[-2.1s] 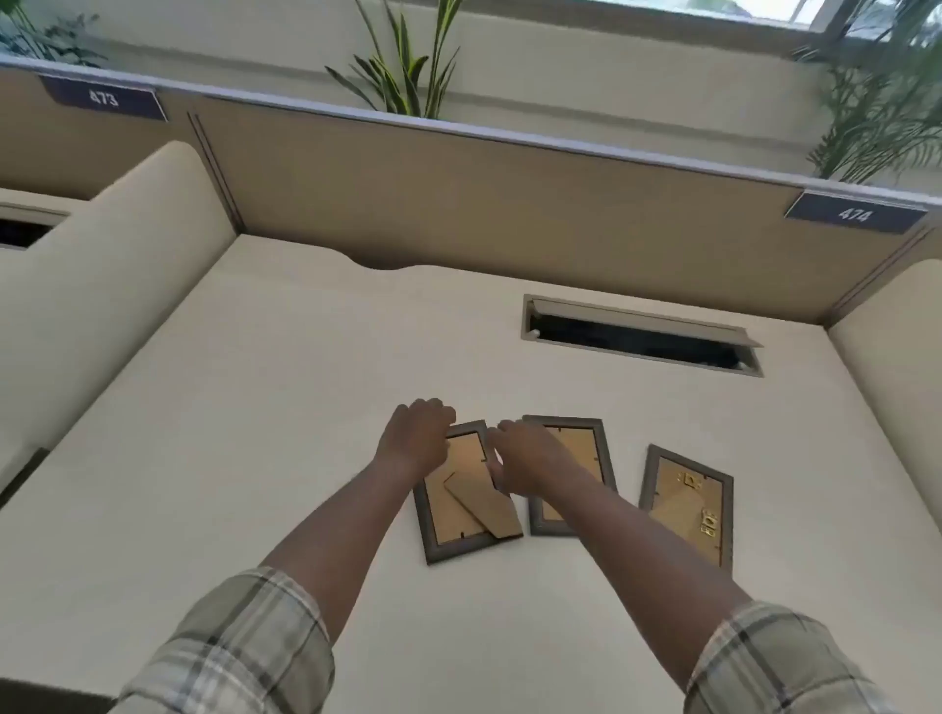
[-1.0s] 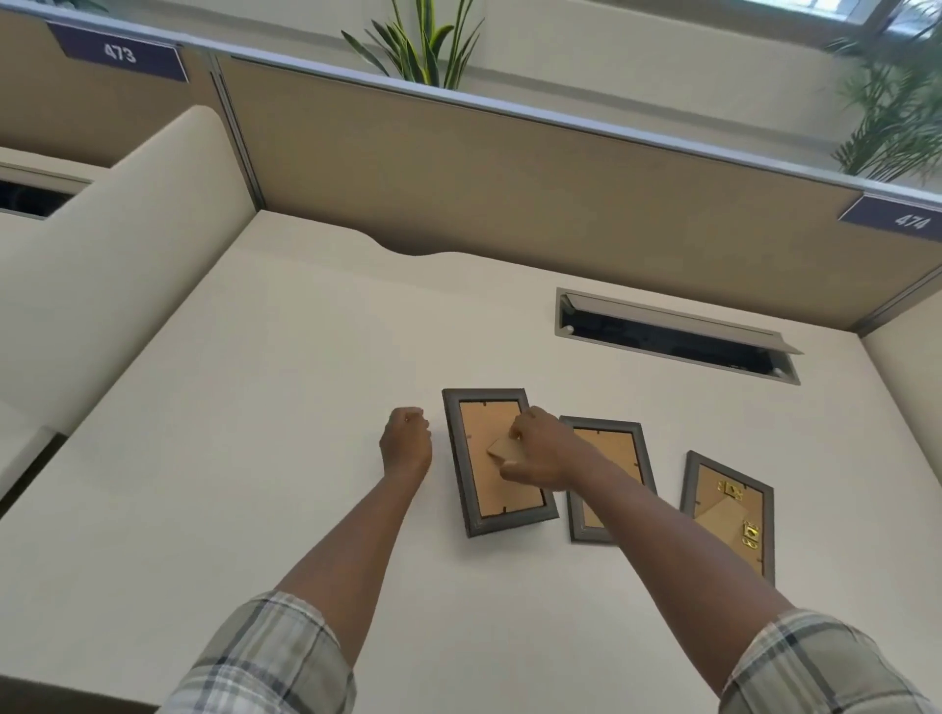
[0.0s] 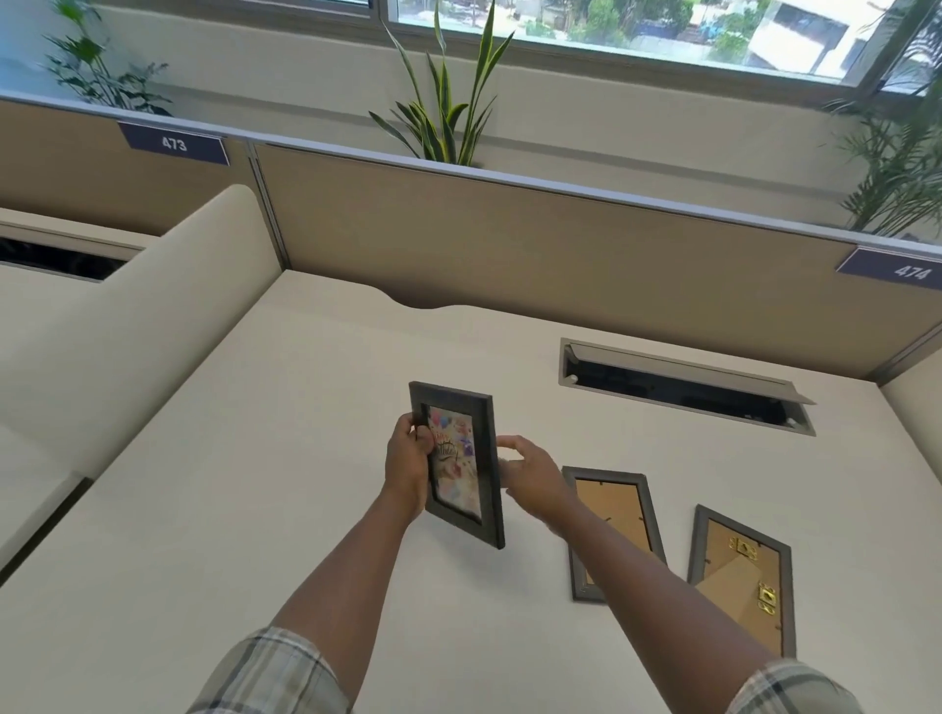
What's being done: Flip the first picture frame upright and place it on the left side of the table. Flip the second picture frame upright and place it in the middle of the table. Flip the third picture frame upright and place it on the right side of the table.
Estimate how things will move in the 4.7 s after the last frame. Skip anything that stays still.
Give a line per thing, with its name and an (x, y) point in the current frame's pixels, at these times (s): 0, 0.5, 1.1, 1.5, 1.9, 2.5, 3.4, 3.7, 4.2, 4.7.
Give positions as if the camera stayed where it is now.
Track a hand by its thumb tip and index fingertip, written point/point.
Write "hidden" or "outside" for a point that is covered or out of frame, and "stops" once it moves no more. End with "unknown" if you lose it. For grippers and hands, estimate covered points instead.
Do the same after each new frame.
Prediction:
black frame with birthday picture: (456, 462) (481, 476) stops
brown frame with colorful balls picture: (615, 533) (615, 533) (615, 533) (614, 535) (625, 531) (643, 512) (636, 511) (628, 513) stops
left hand: (423, 434)/(436, 422) (444, 455)/(447, 446) (505, 546)/(485, 542) (571, 555)/(565, 558) (565, 542)/(573, 549) (634, 521)/(651, 527) (592, 492)/(596, 485) (586, 500)/(586, 494) (633, 577)/(611, 569) (696, 594)/(685, 595)
right hand: (488, 452)/(486, 447) (523, 444)/(498, 451) (624, 523)/(604, 512) (620, 557)/(631, 532) (632, 544)/(654, 544) (680, 535)/(661, 515) (686, 499)/(660, 507) (672, 502)/(649, 510) (723, 569)/(703, 562) (724, 572)/(756, 568)

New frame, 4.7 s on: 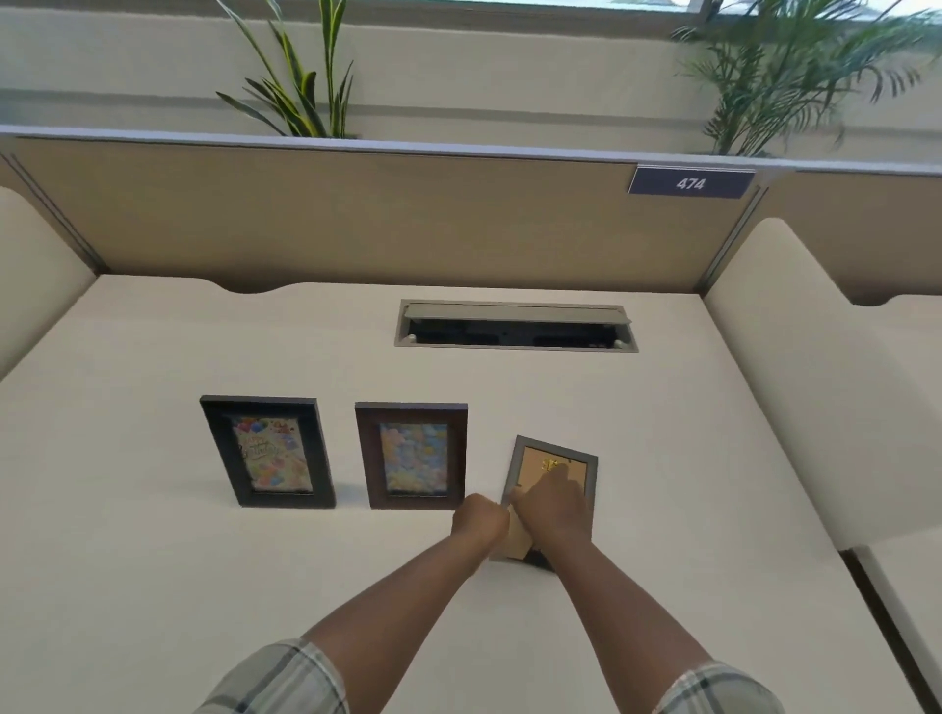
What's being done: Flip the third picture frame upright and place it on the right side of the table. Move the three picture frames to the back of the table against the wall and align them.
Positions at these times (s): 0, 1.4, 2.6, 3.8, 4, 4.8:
black frame with birthday picture: (271, 452) (271, 452) (271, 452) (271, 452) (273, 454) (214, 379)
black frame with flower picture: (549, 502) (540, 496) (560, 466) stops
left hand: (491, 516)/(491, 520) (533, 481)/(553, 482) (525, 471)/(519, 462) (223, 506)/(209, 491) (234, 483)/(231, 443) (187, 397)/(179, 369)
right hand: (518, 491)/(553, 481) (575, 472)/(554, 473) (613, 445)/(587, 448) (319, 510)/(334, 499) (303, 488)/(331, 460) (247, 391)/(257, 383)

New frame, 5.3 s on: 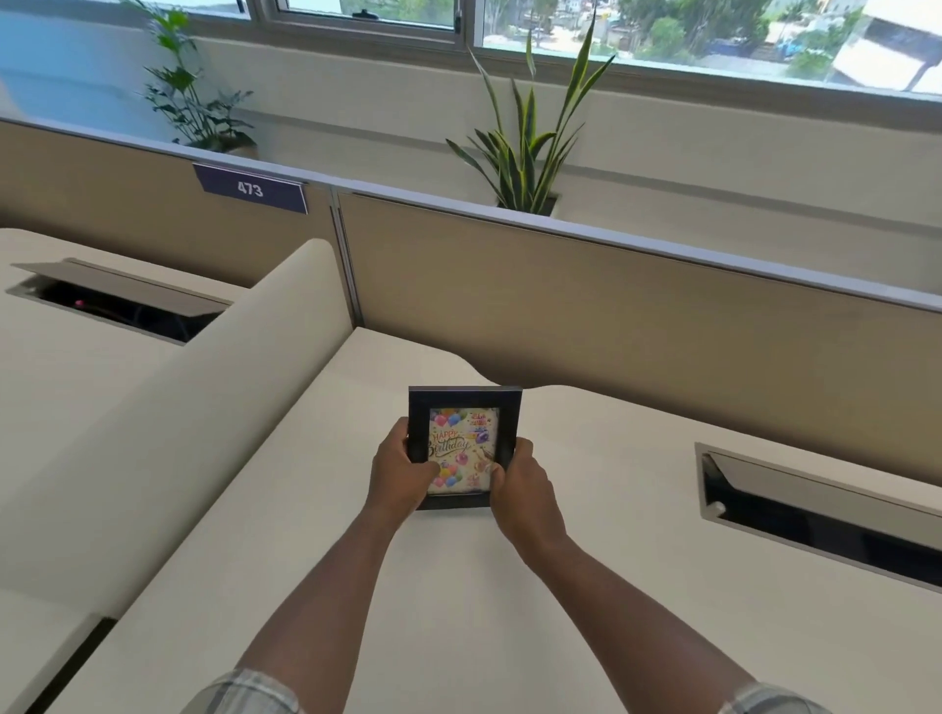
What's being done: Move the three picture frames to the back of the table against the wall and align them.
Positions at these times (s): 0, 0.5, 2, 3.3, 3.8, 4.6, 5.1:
black frame with birthday picture: (462, 448) (447, 432) stops
brown frame with colorful balls picture: hidden hidden outside (567, 433) (558, 436) stops
left hand: (442, 461)/(428, 423) (429, 451)/(415, 417) outside (556, 467)/(519, 431) (547, 515)/(500, 473) (558, 530)/(511, 492) outside
right hand: (495, 463)/(504, 452) (482, 444)/(492, 432) outside (594, 441)/(601, 432) (582, 491)/(586, 464) (595, 516)/(611, 479) outside

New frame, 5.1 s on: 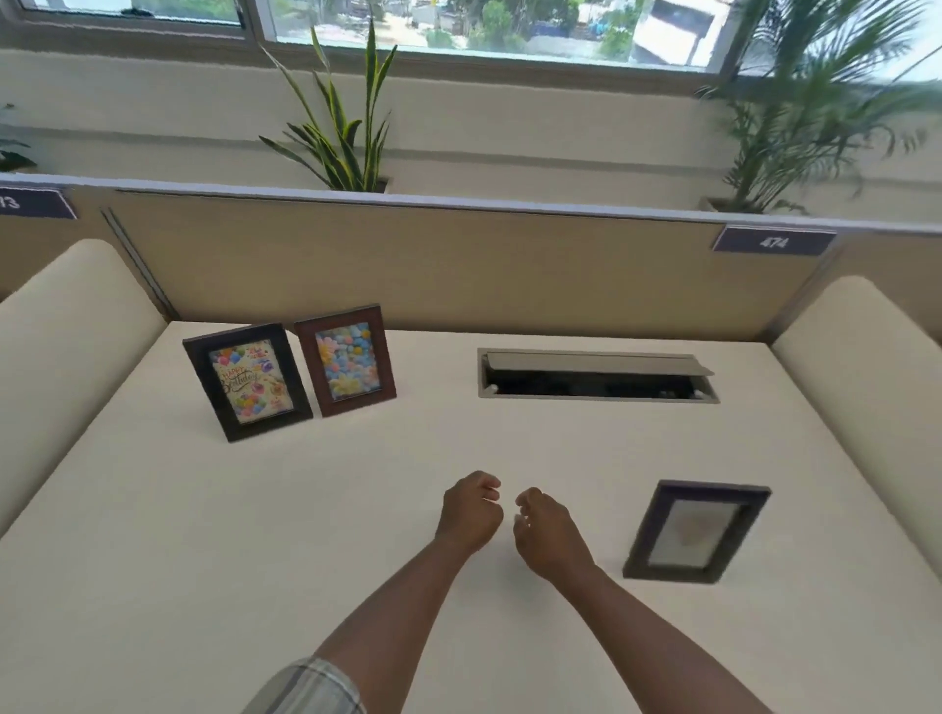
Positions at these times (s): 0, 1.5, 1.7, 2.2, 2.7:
black frame with flower picture: (693, 531) (487, 431) (471, 395) (443, 350) (442, 352)
left hand: (489, 514)/(501, 491) (465, 447)/(454, 424) (445, 424)/(427, 398) (431, 380)/(408, 349) (442, 407)/(405, 378)
right hand: (522, 514)/(520, 501) (520, 427)/(525, 428) (499, 390)/(507, 388) (466, 345)/(475, 347) (461, 374)/(470, 368)

